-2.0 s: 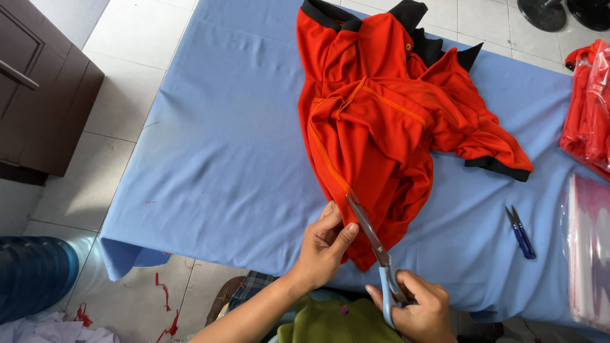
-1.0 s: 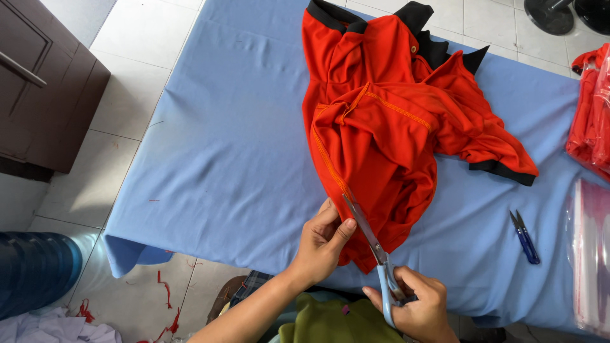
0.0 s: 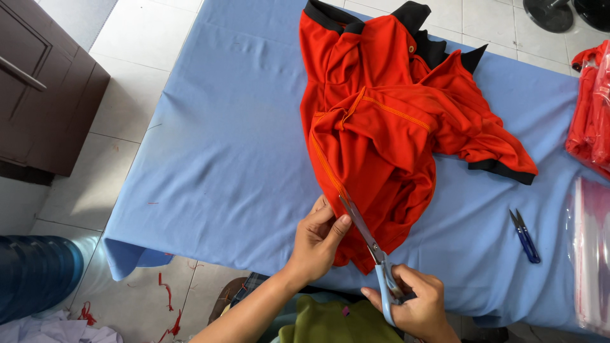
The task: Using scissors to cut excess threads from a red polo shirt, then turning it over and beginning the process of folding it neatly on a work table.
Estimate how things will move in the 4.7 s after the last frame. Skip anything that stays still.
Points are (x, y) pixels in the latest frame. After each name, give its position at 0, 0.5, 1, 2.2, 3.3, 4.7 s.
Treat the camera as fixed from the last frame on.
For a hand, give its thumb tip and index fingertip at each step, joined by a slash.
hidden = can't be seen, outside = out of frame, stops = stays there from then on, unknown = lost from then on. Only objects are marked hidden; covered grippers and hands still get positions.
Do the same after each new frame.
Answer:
large scissors with light blue handles: (379, 256) (380, 252) (384, 254) (387, 263) (389, 262) (391, 266)
left hand: (349, 221)/(357, 223) (353, 227)/(353, 235) (347, 221)/(356, 222) (346, 220)/(351, 218) (344, 219)/(347, 222) (346, 221)/(348, 229)
right hand: (364, 294)/(394, 294) (366, 288)/(395, 290) (374, 280)/(398, 291) (375, 299)/(401, 299) (380, 293)/(408, 301) (379, 297)/(410, 306)

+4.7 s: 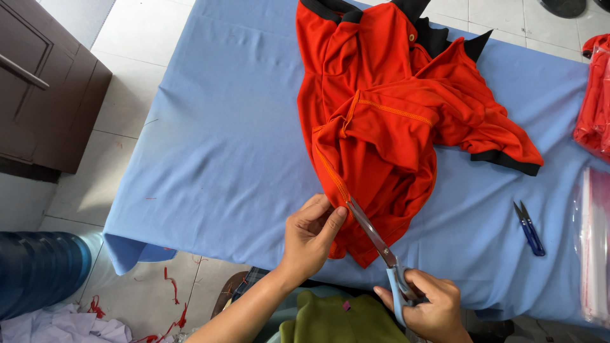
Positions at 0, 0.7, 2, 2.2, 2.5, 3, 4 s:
left hand: (343, 215)/(345, 223) (344, 216)/(337, 234) (345, 218)/(347, 221) (345, 218)/(340, 230) (346, 220)/(346, 224) (348, 222)/(352, 214) (351, 223)/(356, 215)
right hand: (378, 291)/(409, 300) (380, 289)/(411, 298) (385, 284)/(410, 291) (387, 284)/(411, 290) (386, 283)/(409, 290) (392, 279)/(416, 285) (388, 287)/(412, 294)

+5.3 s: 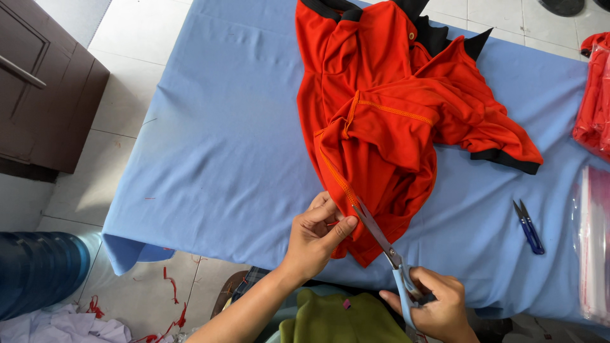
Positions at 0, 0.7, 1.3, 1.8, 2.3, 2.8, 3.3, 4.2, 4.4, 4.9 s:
left hand: (356, 225)/(349, 234) (361, 230)/(359, 233) (360, 228)/(365, 225) (359, 226)/(365, 227) (361, 227)/(370, 228) (361, 228)/(367, 231) (360, 225)/(368, 226) (353, 217)/(359, 227) (358, 221)/(362, 231) (362, 225)/(368, 228)
right hand: (382, 297)/(413, 297) (385, 287)/(413, 288) (388, 286)/(413, 296) (377, 290)/(410, 296) (380, 286)/(408, 289) (387, 281)/(410, 294) (375, 288)/(409, 294) (374, 290)/(407, 295) (374, 290)/(407, 293) (376, 283)/(402, 288)

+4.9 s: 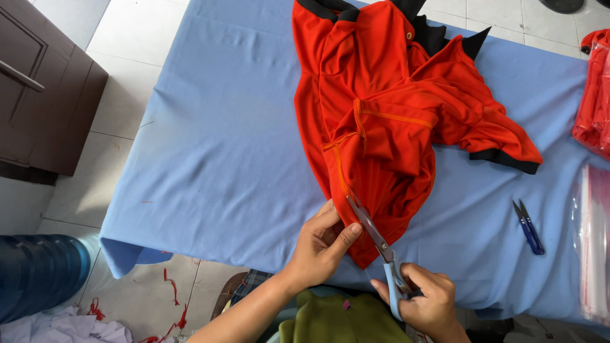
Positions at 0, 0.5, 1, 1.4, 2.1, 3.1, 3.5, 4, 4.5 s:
large scissors with light blue handles: (387, 254) (387, 259) (385, 255) (387, 254) (386, 255) (388, 254) (388, 256) (438, 239) (518, 212)
left hand: (359, 228)/(366, 231) (357, 223)/(352, 243) (360, 230)/(359, 240) (360, 228)/(358, 240) (359, 229)/(349, 245) (364, 233)/(365, 237) (366, 235)/(365, 241) (318, 199)/(316, 176) (319, 193)/(323, 173)
right hand: (375, 285)/(401, 290) (371, 293)/(403, 297) (370, 289)/(403, 295) (378, 281)/(401, 293) (370, 288)/(402, 296) (377, 281)/(402, 291) (375, 284)/(404, 293) (412, 277)/(425, 275) (491, 249)/(523, 261)

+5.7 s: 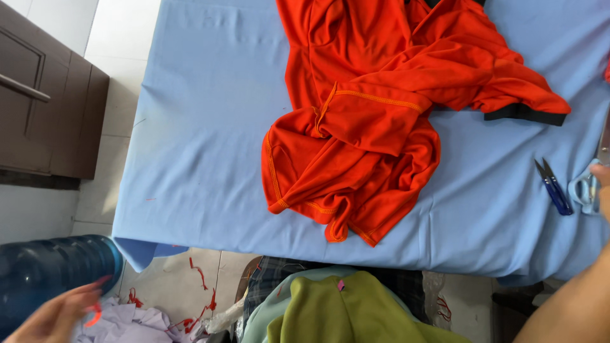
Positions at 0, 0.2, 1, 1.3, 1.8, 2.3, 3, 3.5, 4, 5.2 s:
red polo shirt with black collar: (376, 100) (376, 100) (376, 100) (399, 124) (420, 135) (427, 138) (389, 201) (391, 203) (375, 133) (368, 105)
thin red fabric scrap: (93, 315) (140, 290) hidden hidden hidden hidden hidden hidden hidden hidden
left hand: (81, 299)/(85, 295) (124, 266)/(110, 249) (294, 226)/(295, 197) (343, 203)/(342, 197) (428, 312)/(456, 295) (351, 167)/(337, 174) (308, 130)/(255, 97) outside/(75, 4) (337, 129)/(347, 86) (376, 67)/(374, 63)

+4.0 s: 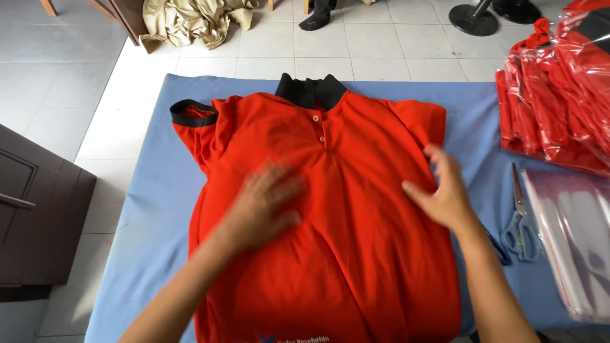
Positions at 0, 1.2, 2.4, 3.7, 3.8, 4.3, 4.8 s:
red polo shirt with black collar: (324, 214) (318, 190) (321, 187) stops
left hand: (293, 215)/(296, 181) (324, 157)/(322, 154) (321, 155)/(323, 154) (321, 150)/(323, 149) (323, 149)/(324, 149) (318, 149)/(319, 150) (315, 152)/(317, 147)
right hand: (409, 189)/(431, 157) (333, 159)/(337, 157) (330, 158)/(334, 157) (329, 157)/(328, 154) (328, 157)/(328, 154) (325, 157)/(326, 154) (324, 160)/(326, 153)

